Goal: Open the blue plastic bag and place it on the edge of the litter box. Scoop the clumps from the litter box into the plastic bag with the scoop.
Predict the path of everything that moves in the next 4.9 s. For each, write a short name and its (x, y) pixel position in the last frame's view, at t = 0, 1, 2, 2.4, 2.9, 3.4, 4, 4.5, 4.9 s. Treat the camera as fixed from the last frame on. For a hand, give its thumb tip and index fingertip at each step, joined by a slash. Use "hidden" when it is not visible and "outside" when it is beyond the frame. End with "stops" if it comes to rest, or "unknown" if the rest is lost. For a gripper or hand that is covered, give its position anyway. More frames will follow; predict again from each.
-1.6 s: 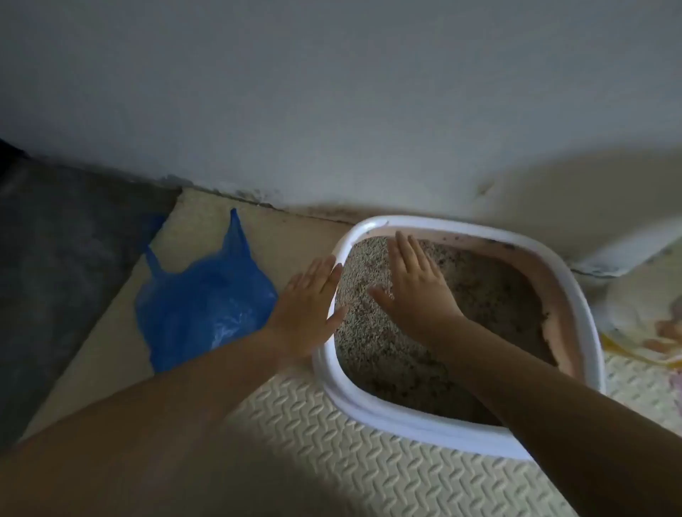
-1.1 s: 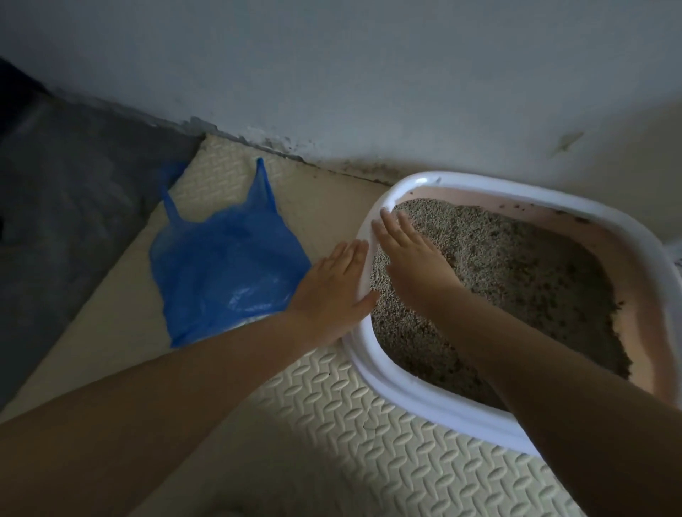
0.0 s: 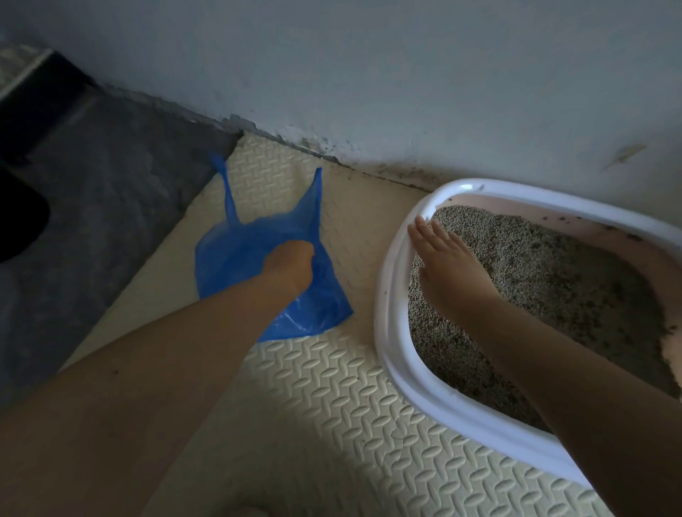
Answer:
blue plastic bag: (266, 267) (262, 262) (287, 283) (288, 280) (288, 286) (294, 270) (323, 284) (294, 266) (294, 266)
left hand: (301, 260)/(307, 259) (306, 264)/(279, 254) (261, 248)/(254, 254) (253, 230)/(253, 226) (266, 238)/(279, 230) (264, 239)/(280, 229) (303, 240)/(308, 232) (435, 326)/(431, 297) (443, 321)/(445, 297)
right hand: (426, 264)/(414, 216) (338, 306)/(322, 278) (313, 322)/(296, 292) (314, 339)/(297, 307) (306, 288)/(300, 269) (348, 200)/(334, 200) (403, 229)/(386, 204) (518, 359)/(517, 322) (606, 409)/(637, 379)

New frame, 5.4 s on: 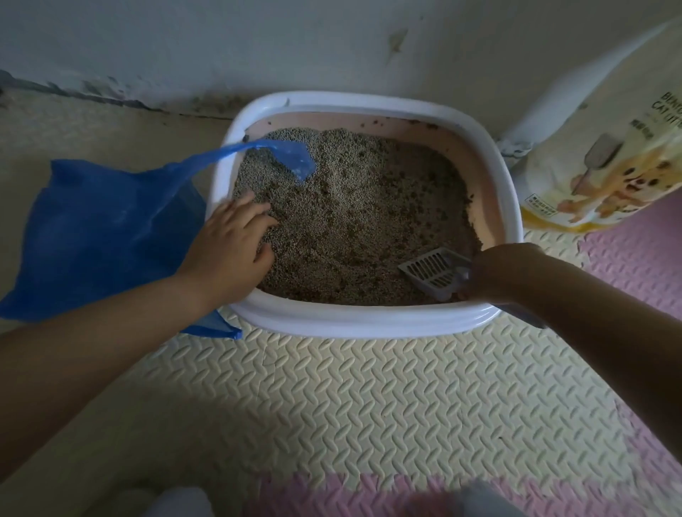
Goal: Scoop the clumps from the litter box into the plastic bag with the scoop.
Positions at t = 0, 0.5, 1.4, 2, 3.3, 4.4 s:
gray slotted litter scoop: (456, 279) (480, 235) (343, 272) (349, 244) (372, 223) (393, 213)
left hand: (264, 241)/(269, 222) (259, 226)/(258, 199) (240, 220)/(248, 199) (237, 219)/(245, 186) stops
right hand: (453, 281)/(462, 272) (483, 229)/(509, 221) (354, 272)/(353, 266) (371, 256)/(374, 244) (395, 244)/(393, 227) (405, 207)/(411, 206)

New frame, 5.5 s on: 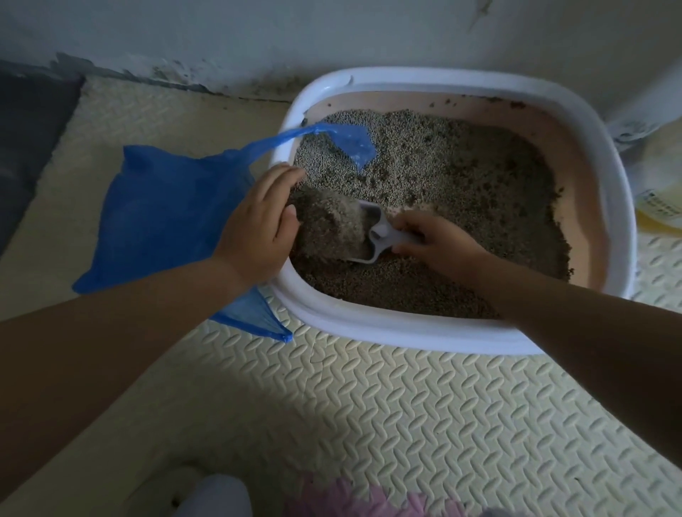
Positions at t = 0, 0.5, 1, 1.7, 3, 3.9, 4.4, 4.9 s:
gray slotted litter scoop: (371, 232) (420, 224) (424, 233) (417, 233) (428, 233) (428, 236) (428, 229) (371, 211)
left hand: (288, 202)/(300, 171) (290, 203)/(302, 170) (288, 207)/(301, 173) (288, 207)/(303, 176) (289, 208)/(303, 174) (291, 209)/(303, 175) (298, 207)/(304, 169) (227, 241)/(199, 196)
right hand: (394, 250)/(393, 236) (444, 247)/(443, 227) (452, 251)/(452, 232) (448, 252)/(448, 227) (460, 248)/(455, 222) (464, 249)/(460, 226) (459, 247)/(458, 224) (403, 232)/(400, 204)

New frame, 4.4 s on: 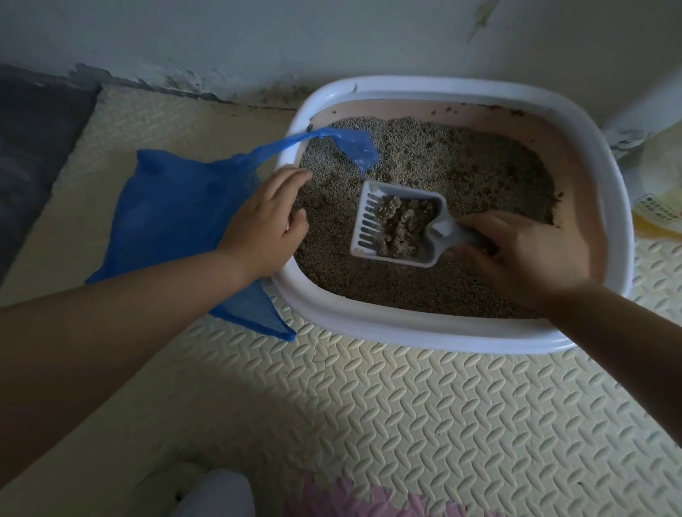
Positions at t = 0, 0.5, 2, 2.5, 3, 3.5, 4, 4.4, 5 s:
blue plastic bag: (176, 219) (176, 219) (148, 228) (152, 230) (156, 228) (173, 228) (167, 212) stops
gray slotted litter scoop: (428, 229) (373, 211) (176, 226) (171, 214) (173, 210) (320, 202) (462, 245) (398, 247) (351, 239)
left hand: (302, 207)/(309, 171) (233, 240)/(207, 196) (122, 199)/(112, 204) (119, 199)/(109, 204) (122, 197)/(110, 201) (178, 197)/(172, 188) (311, 212)/(294, 172) (303, 196)/(278, 141) (293, 185)/(274, 136)
right hand: (458, 247)/(457, 224) (404, 231)/(401, 205) (210, 202)/(197, 203) (214, 206)/(184, 200) (221, 199)/(186, 198) (368, 212)/(342, 189) (501, 252)/(484, 235) (422, 237)/(413, 238) (377, 243)/(358, 222)

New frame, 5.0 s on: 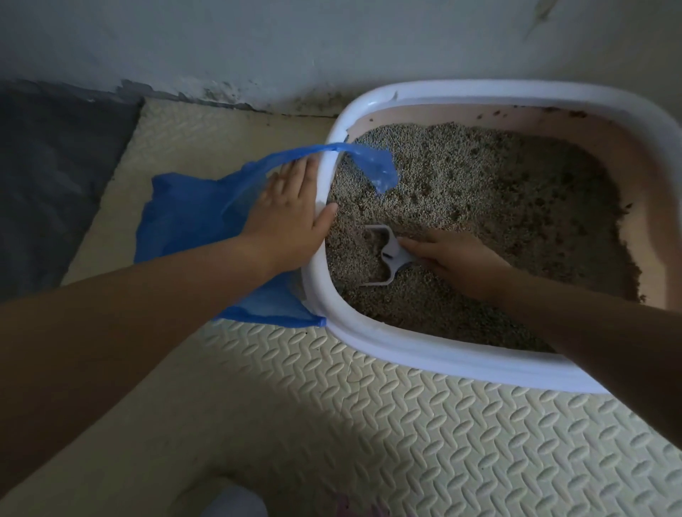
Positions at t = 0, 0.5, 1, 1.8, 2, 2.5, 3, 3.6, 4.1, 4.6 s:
blue plastic bag: (208, 224) (208, 224) (208, 224) (244, 246) (245, 251) (249, 254) (208, 242) stops
gray slotted litter scoop: (388, 254) (414, 251) (452, 243) (442, 216) (440, 213) (444, 209) (463, 237) (397, 278) (387, 263) (436, 247)
left hand: (330, 201)/(311, 151) (325, 199)/(311, 157) (334, 192)/(318, 150) (353, 159)/(355, 131) (360, 143)/(354, 107) (366, 133)/(352, 96) (341, 185)/(334, 144) (341, 223)/(327, 176) (339, 222)/(326, 175) (321, 224)/(326, 177)
right hand: (416, 259)/(396, 236) (452, 264)/(432, 236) (496, 262)/(477, 228) (484, 240)/(467, 203) (480, 238)/(464, 202) (484, 233)/(469, 197) (510, 244)/(485, 214) (429, 268)/(408, 264) (421, 269)/(397, 245) (484, 264)/(465, 231)

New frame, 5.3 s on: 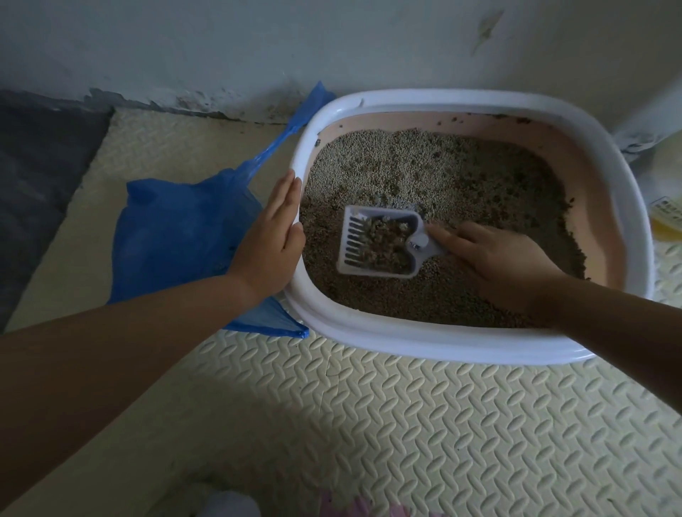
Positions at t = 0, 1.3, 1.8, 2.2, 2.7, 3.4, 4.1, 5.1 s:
gray slotted litter scoop: (407, 243) (387, 212) (437, 222) (433, 224) (435, 225) (432, 225) (427, 229) (379, 209)
left hand: (296, 219)/(299, 177) (295, 218)/(295, 174) (296, 219)/(298, 174) (300, 219)/(298, 175) (299, 219)/(297, 175) (299, 219)/(296, 175) (300, 220)/(297, 174) (237, 252)/(231, 209)
right hand: (451, 255)/(432, 225) (425, 227)/(410, 197) (480, 245)/(462, 211) (479, 240)/(459, 206) (481, 242)/(458, 211) (475, 242)/(455, 216) (468, 245)/(453, 220) (426, 225)/(412, 197)

